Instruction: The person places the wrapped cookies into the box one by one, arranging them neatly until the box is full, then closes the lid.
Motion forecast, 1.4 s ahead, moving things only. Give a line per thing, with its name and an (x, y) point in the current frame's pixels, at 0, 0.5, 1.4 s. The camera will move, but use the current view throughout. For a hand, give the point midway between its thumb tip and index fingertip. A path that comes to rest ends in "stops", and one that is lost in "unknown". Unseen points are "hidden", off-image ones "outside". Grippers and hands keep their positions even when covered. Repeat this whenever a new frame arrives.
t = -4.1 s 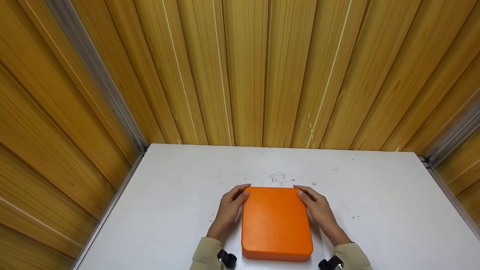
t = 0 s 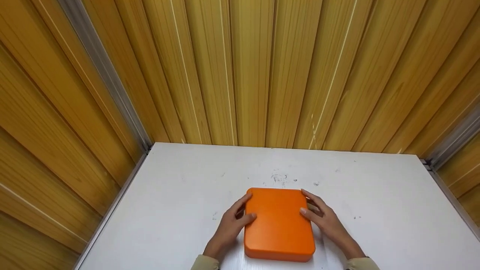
left hand: (257, 204) (257, 225) (257, 224)
right hand: (305, 203) (306, 225) (307, 226)

